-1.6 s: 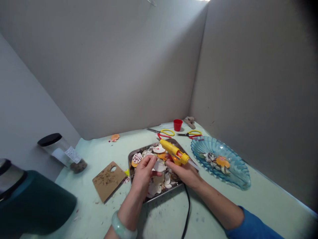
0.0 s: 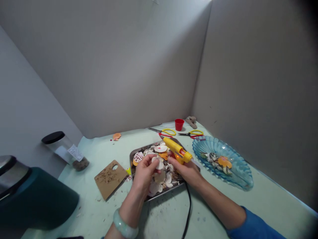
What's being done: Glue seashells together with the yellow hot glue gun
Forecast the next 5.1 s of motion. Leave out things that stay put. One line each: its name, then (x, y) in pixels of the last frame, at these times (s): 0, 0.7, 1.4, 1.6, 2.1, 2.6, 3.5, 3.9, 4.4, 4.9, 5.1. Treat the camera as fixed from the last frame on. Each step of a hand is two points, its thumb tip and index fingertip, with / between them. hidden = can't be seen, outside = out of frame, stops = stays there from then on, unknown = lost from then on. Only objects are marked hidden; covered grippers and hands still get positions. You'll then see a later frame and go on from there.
yellow hot glue gun: (177, 150) (176, 158) stops
white seashell piece: (158, 163) (149, 158) (148, 157) (148, 157) (151, 158) (151, 158) (154, 158) (152, 158) (151, 158) (151, 158) (149, 157)
left hand: (162, 158)/(158, 156) (151, 153)/(149, 151) (150, 153)/(148, 149) (150, 152)/(147, 148) (152, 154)/(151, 150) (152, 155)/(150, 150) (155, 157)/(153, 151) (154, 156)/(152, 150) (153, 155)/(151, 149) (151, 154)/(149, 149) (149, 154)/(146, 148)
right hand: (169, 158)/(168, 155) (172, 168)/(170, 169) (171, 169)/(169, 169) (170, 169)/(169, 168) (171, 167)/(169, 166) (171, 167)/(169, 166) (171, 166)/(168, 163) (171, 167)/(166, 161) (170, 167)/(165, 161) (170, 168)/(166, 164) (170, 169)/(168, 167)

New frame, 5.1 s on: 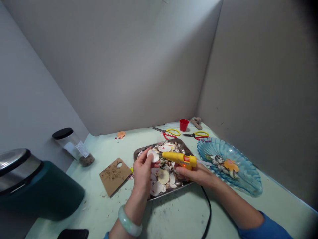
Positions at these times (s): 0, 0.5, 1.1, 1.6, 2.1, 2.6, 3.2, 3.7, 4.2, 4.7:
yellow hot glue gun: (181, 159) (181, 158) (181, 158) (182, 149) (182, 150) (181, 152) (183, 150) stops
white seashell piece: (153, 156) (154, 157) (156, 158) (164, 162) (167, 167) stops
left hand: (154, 153)/(151, 147) (155, 154)/(153, 148) (159, 155)/(156, 151) (167, 159)/(162, 157) (169, 157)/(166, 160) (168, 156)/(166, 159) (169, 159)/(164, 157) (169, 161)/(164, 161) (168, 159)/(165, 161) (170, 159)/(167, 159)
right hand: (175, 169)/(172, 167) (176, 168)/(171, 163) (176, 168)/(172, 164) (172, 160)/(174, 156) (172, 162)/(172, 158) (173, 163)/(172, 163) (173, 161)/(174, 156) (174, 160)/(174, 155) (174, 159)/(174, 157) (175, 160)/(174, 158)

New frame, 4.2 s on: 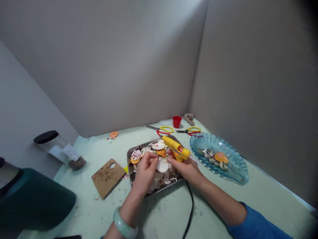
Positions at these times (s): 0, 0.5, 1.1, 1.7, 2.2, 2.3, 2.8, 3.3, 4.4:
right hand: (167, 156)/(167, 154) (168, 157)/(167, 155) (168, 157)/(167, 155) (168, 157)/(167, 155) (169, 158)/(167, 157) (169, 158)/(167, 157) (168, 157)/(167, 153) (168, 158)/(167, 157) (168, 159)/(168, 162)

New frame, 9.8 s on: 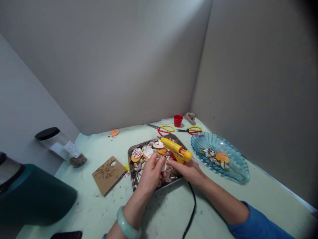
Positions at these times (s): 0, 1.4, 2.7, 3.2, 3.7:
left hand: (167, 156)/(164, 162) (166, 154)/(164, 161) (165, 156)/(163, 161) (165, 156)/(163, 160) (160, 153)/(159, 154)

